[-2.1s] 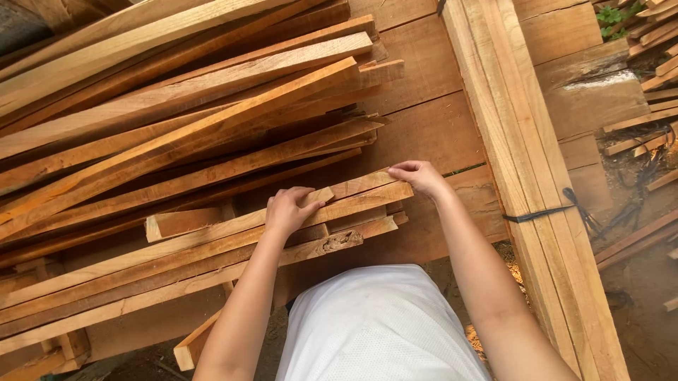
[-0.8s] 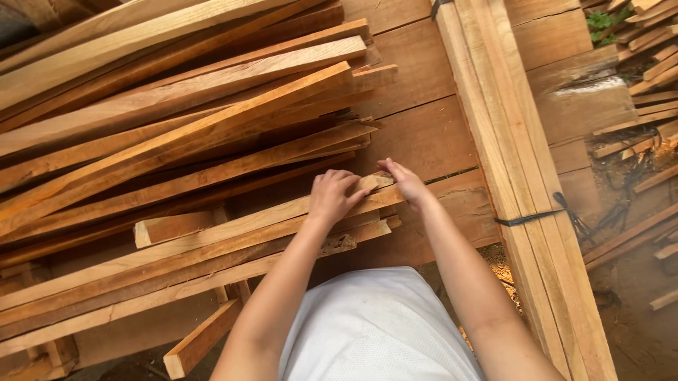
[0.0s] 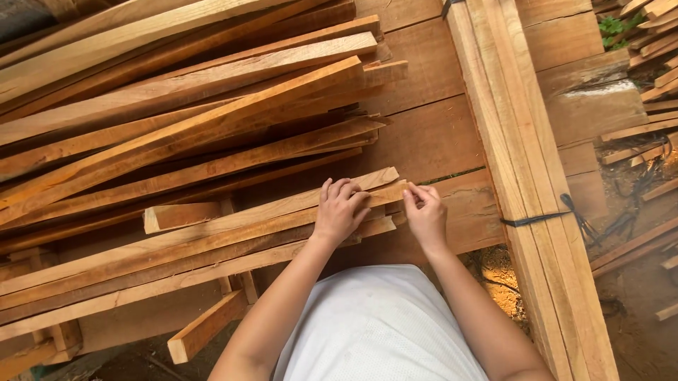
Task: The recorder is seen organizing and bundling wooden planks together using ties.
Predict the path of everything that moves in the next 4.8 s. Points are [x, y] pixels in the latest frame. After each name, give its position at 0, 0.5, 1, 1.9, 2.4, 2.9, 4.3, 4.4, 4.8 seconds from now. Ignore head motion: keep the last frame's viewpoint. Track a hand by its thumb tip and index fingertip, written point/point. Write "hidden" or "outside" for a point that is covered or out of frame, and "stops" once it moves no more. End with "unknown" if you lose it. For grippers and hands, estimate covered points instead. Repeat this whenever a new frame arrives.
left hand: [367, 212]/[366, 195] [331, 222]/[328, 205] [331, 220]/[328, 204] [352, 212]/[349, 196] [367, 206]/[364, 189] [321, 251]/[312, 228] [311, 256]/[303, 228] [311, 256]/[304, 228] [318, 255]/[312, 226]
right hand: [405, 193]/[409, 185] [396, 178]/[391, 172] [386, 187]/[397, 176] [391, 163]/[375, 161] [389, 162]/[373, 159] [379, 216]/[387, 205] [375, 216]/[387, 207] [375, 215]/[389, 204] [371, 216]/[381, 207]

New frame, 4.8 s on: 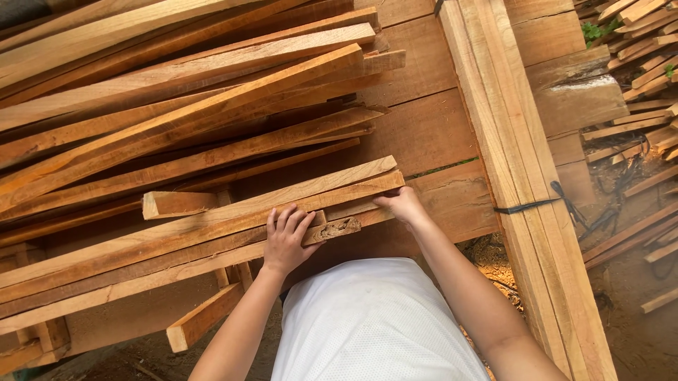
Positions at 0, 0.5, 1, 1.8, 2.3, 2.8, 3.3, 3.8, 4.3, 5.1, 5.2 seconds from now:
bundle of long wooden slats: [199, 243] [195, 237] [201, 234] [213, 235] [215, 232] [218, 231] [214, 232] [216, 234] [210, 238] [210, 246] [207, 246]
left hand: [320, 244]/[315, 214] [320, 242]/[320, 216] [343, 236]/[335, 206] [393, 205]/[381, 155] [392, 206]/[381, 156] [392, 203]/[381, 153] [393, 201]/[382, 151] [393, 199]/[381, 149] [375, 233]/[368, 206] [357, 237]/[356, 214] [363, 236]/[362, 214]
right hand: [373, 204]/[382, 196] [389, 197]/[408, 182] [449, 174]/[454, 164] [455, 158]/[444, 160] [423, 164]/[406, 167] [431, 137]/[399, 151] [419, 133]/[387, 147] [405, 127]/[391, 134] [422, 168]/[405, 176] [390, 214]/[396, 210] [403, 209]/[406, 208]

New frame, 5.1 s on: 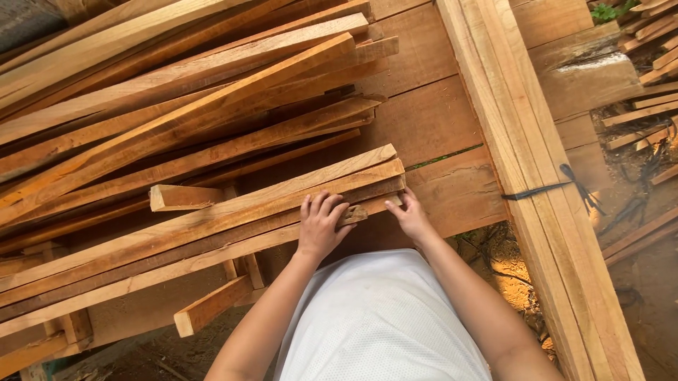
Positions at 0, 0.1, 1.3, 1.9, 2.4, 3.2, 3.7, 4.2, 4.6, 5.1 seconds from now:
bundle of long wooden slats: [201, 240] [198, 241] [206, 235] [206, 239] [141, 263] [121, 264] [79, 268] [65, 277] [64, 282] [50, 291]
left hand: [350, 229]/[348, 206] [356, 227]/[354, 205] [393, 212]/[393, 187] [366, 221]/[360, 177] [245, 243]/[240, 219] [219, 262]/[205, 230] [96, 291]/[133, 288] [62, 283]/[112, 281] [66, 286]/[120, 279] [62, 325]/[85, 313]
right hand: [384, 205]/[390, 201] [397, 199]/[400, 199] [401, 147]/[399, 139] [378, 158]/[386, 135] [257, 247]/[251, 210] [257, 253]/[237, 214] [93, 259]/[106, 237] [94, 243]/[144, 232] [99, 246]/[102, 235] [73, 312]/[60, 283]

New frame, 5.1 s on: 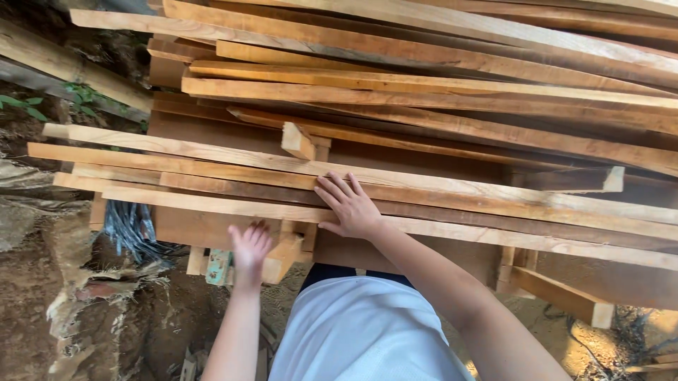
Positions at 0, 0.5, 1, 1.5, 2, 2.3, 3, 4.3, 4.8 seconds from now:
bundle of long wooden slats: [344, 198] [322, 199] [327, 196] stops
left hand: [228, 225]/[251, 221] [253, 202]/[269, 209] [284, 231]/[282, 222] [282, 227]/[269, 218] [278, 228]/[274, 224] [281, 224]/[280, 218] [278, 222]/[277, 216] [213, 217]/[234, 219] [216, 211]/[237, 208]
right hand: [321, 226]/[318, 188] [313, 226]/[311, 188] [317, 235]/[322, 172] [320, 196]/[340, 165] [319, 235]/[321, 175] [330, 228]/[314, 174] [332, 227]/[310, 176] [335, 228]/[316, 176] [334, 227]/[317, 176]

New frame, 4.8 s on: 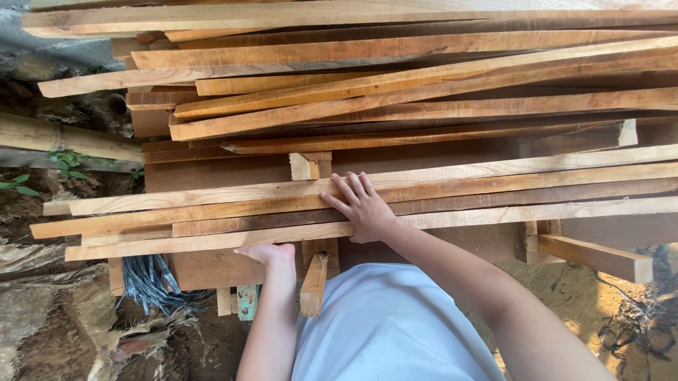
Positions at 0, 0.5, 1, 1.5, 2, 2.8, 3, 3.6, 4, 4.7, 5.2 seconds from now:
bundle of long wooden slats: [341, 207] [335, 204] [338, 205] [352, 205] [404, 197] [425, 187] [423, 189] [364, 198] [362, 201] [409, 197] [436, 193]
left hand: [235, 250]/[253, 240] [239, 218]/[249, 242] [246, 217]/[260, 229] [317, 281]/[322, 284] [495, 176]/[463, 140] [486, 181]/[461, 154] [460, 198]/[458, 200] [361, 195]/[363, 215] [359, 194]/[360, 209] [390, 204]/[391, 228] [549, 168]/[505, 158]
right hand: [355, 240]/[328, 194] [361, 234]/[348, 194] [359, 233]/[348, 193] [400, 230]/[401, 215] [530, 190]/[498, 209] [545, 174]/[503, 184] [518, 190]/[481, 215] [397, 183]/[413, 170] [393, 183]/[407, 172] [493, 210]/[485, 217] [572, 185]/[530, 187]

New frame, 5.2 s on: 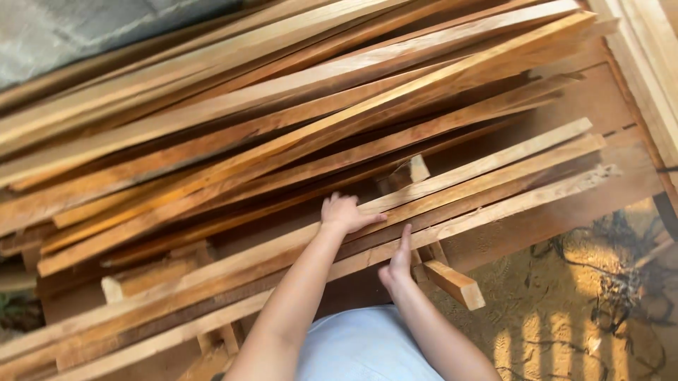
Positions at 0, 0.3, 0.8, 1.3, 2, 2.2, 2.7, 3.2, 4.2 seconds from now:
bundle of long wooden slats: [297, 259] [303, 257] [280, 268] [162, 304] [182, 299] [184, 298] [187, 296] [193, 293] [209, 275]
left hand: [384, 216]/[358, 209] [389, 217]/[360, 215] [325, 299]/[327, 298] [133, 370]/[152, 347] [112, 332]/[145, 325] [121, 327]/[149, 327] [84, 343]/[127, 340] [103, 337]/[140, 341] [167, 330]/[124, 326]
right hand: [413, 225]/[394, 227] [417, 224]/[399, 225] [401, 249]/[389, 245] [128, 345]/[129, 315] [106, 310]/[154, 275] [97, 313]/[146, 280] [91, 320]/[138, 278] [94, 329]/[77, 300] [211, 330]/[186, 304]

